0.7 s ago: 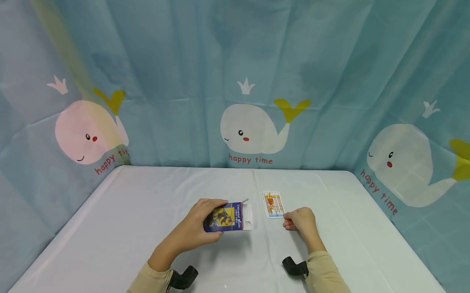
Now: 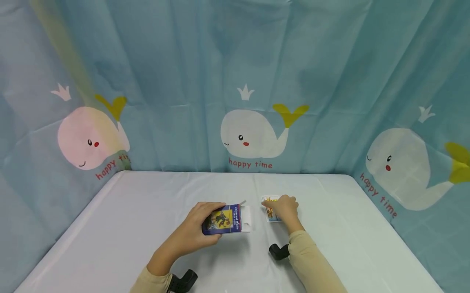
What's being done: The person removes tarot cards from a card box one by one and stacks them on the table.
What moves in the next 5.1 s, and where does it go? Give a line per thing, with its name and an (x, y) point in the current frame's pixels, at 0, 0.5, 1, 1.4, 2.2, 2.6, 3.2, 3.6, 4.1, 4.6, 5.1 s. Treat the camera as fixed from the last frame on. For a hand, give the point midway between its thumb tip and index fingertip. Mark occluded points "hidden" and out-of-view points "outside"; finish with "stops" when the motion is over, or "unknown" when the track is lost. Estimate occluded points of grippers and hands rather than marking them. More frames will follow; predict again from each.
right hand: (269, 205) (267, 206) (267, 201) (267, 208) (267, 211) (267, 211) (268, 211) (267, 211) (264, 201) (267, 208) (258, 220)

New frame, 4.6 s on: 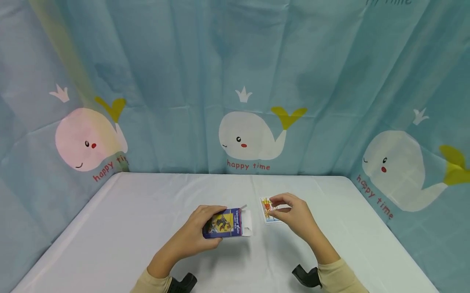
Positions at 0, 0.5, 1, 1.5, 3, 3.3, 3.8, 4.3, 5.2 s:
blue tarot card with green and red figure: hidden hidden hidden hidden (255, 226) (258, 226) (263, 225) (266, 221) (273, 204)
right hand: (265, 209) (256, 221) (247, 223) (243, 225) (255, 218) (264, 218) (272, 215) (279, 215) (285, 210)

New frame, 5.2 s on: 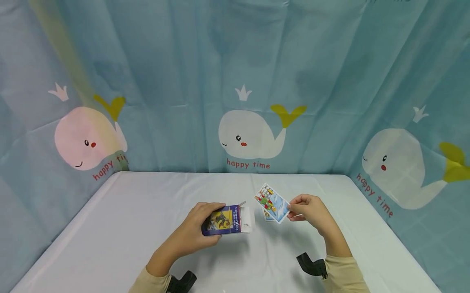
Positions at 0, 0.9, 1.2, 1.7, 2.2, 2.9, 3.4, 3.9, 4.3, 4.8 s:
right hand: (285, 208) (280, 209) (282, 208) (278, 216) (278, 220) (279, 222) (279, 221) (279, 221) (279, 214) (260, 220)

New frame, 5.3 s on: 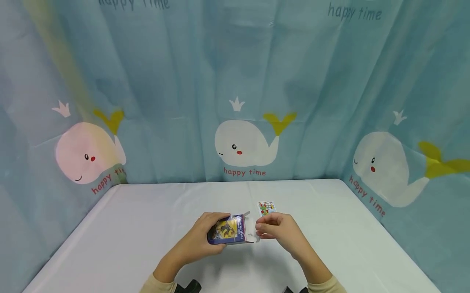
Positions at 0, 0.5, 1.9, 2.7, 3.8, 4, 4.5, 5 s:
right hand: (252, 226) (252, 227) (246, 229) (250, 229) (258, 220) (259, 220) (262, 222) (263, 223)

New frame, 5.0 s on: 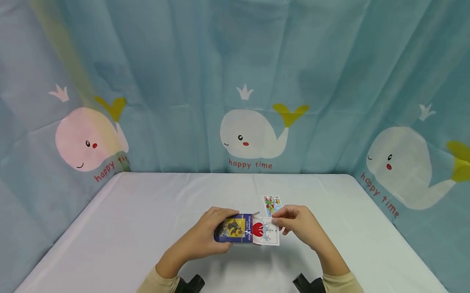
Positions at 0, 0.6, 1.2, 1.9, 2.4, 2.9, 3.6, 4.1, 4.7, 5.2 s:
purple tarot card box: (234, 228) (231, 227) (226, 221) stops
white tarot card with red heart: (262, 230) (267, 231) (268, 228) (277, 208) (277, 203) (275, 206) stops
left hand: (230, 230) (227, 228) (221, 223) stops
right hand: (268, 222) (276, 224) (282, 229) (289, 219) (286, 217) (282, 217) (283, 221) stops

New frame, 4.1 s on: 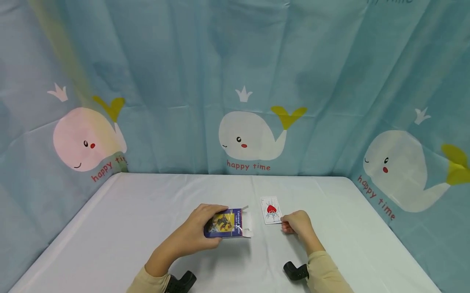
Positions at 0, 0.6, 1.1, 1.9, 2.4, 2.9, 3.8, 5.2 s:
right hand: (280, 223) (280, 225) (279, 224) (276, 217) (267, 222) (268, 220) (251, 223) (252, 220)

